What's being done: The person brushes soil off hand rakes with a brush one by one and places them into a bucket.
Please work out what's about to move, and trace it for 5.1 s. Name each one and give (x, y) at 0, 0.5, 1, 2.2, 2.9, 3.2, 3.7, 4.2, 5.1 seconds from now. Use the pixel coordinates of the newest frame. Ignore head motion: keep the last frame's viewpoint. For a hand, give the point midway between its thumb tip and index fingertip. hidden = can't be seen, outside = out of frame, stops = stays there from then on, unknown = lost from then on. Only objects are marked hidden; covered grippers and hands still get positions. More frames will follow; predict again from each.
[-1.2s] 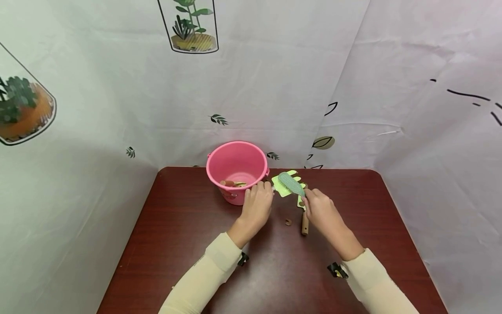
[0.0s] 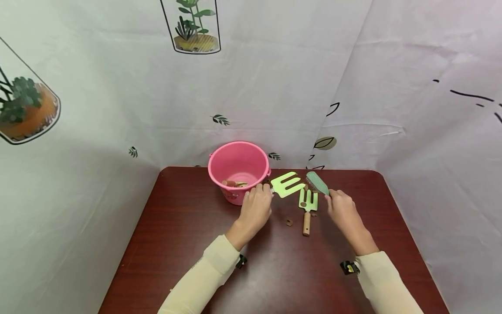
mint green brush: (319, 184) (324, 183) (326, 183) (316, 181) (294, 188) (291, 189) (295, 188) (301, 187) (316, 184)
right hand: (327, 197) (332, 196) (335, 195) (325, 193) (303, 201) (300, 201) (303, 200) (309, 200) (325, 197)

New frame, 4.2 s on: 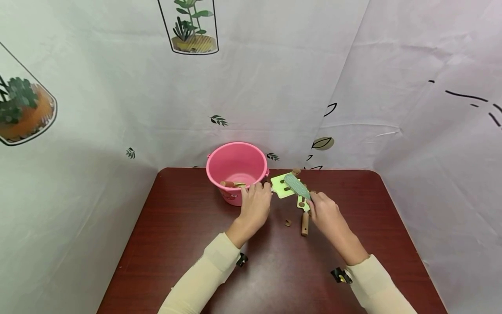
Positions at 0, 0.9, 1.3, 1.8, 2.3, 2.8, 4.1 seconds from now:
mint green brush: (299, 187) (314, 184) (306, 183) (288, 187) (291, 184) (299, 181) (307, 179)
right hand: (307, 200) (323, 197) (314, 195) (298, 199) (301, 197) (308, 194) (315, 191)

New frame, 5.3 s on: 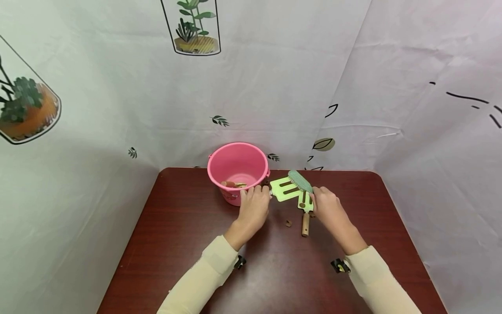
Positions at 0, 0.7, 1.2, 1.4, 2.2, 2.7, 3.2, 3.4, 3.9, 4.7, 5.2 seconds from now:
light green hand rake: (278, 190) (262, 177) (245, 166) (240, 165) (236, 169) (238, 174) (239, 179) (240, 179) (240, 183) (240, 183) hidden
mint green brush: (302, 182) (319, 183) (322, 183) (323, 185) (325, 187) (325, 189) (324, 190) (324, 191) (325, 190) (328, 191) (330, 189)
left hand: (264, 196) (248, 186) (232, 179) (229, 176) (228, 182) (231, 180) (231, 180) (232, 180) (232, 179) (231, 181) (234, 167)
right hand: (311, 194) (329, 193) (332, 193) (333, 195) (335, 197) (335, 199) (334, 199) (334, 199) (335, 199) (338, 200) (340, 199)

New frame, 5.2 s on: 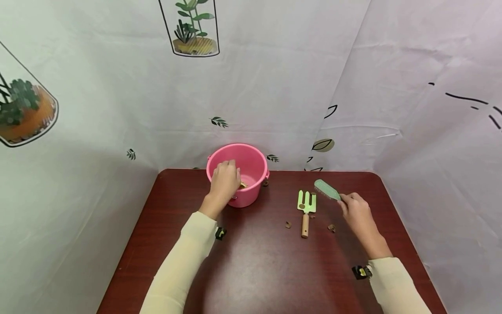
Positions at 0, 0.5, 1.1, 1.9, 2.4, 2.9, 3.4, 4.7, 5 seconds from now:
light green hand rake: (307, 211) (307, 211) (307, 211) (307, 211) (307, 210) (307, 210) (306, 210) (300, 201) (297, 199)
mint green brush: (329, 190) (331, 190) (332, 192) (334, 198) (334, 197) (336, 199) (337, 201) stops
left hand: (233, 168) (246, 172) (279, 197) (295, 214) (307, 219) (306, 227) (304, 222) (292, 209) (287, 204)
right hand: (339, 200) (341, 199) (343, 201) (344, 207) (345, 207) (346, 210) (347, 212) stops

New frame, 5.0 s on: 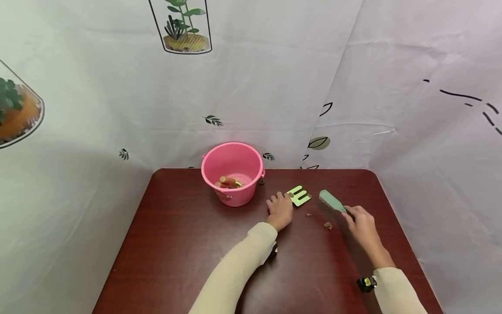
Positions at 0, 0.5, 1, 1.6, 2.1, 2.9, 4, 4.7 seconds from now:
light green hand rake: (293, 198) (287, 196) (285, 195) (285, 194) (276, 191) stops
mint green brush: (333, 201) (330, 201) (324, 196) (313, 192) (301, 189) (285, 190) (301, 186) (311, 183)
left hand: (283, 203) (274, 199) (272, 202) (269, 201) (261, 195) (261, 194) (257, 195) (256, 196)
right hand: (343, 212) (340, 211) (333, 207) (322, 202) (310, 200) (295, 200) (310, 196) (320, 194)

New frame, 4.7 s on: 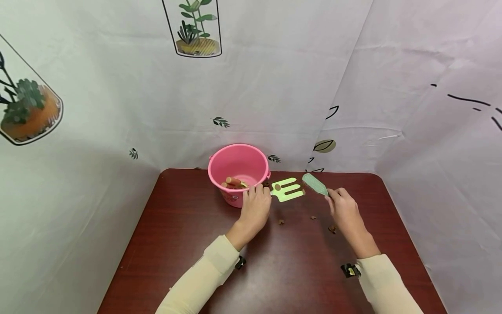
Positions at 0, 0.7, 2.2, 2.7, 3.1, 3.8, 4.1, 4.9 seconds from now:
mint green brush: (317, 185) (295, 189) (309, 184) (317, 182) (296, 186) (293, 189) (299, 187) (316, 183)
right hand: (326, 196) (304, 199) (319, 194) (326, 193) (307, 196) (304, 197) (308, 195) (325, 193)

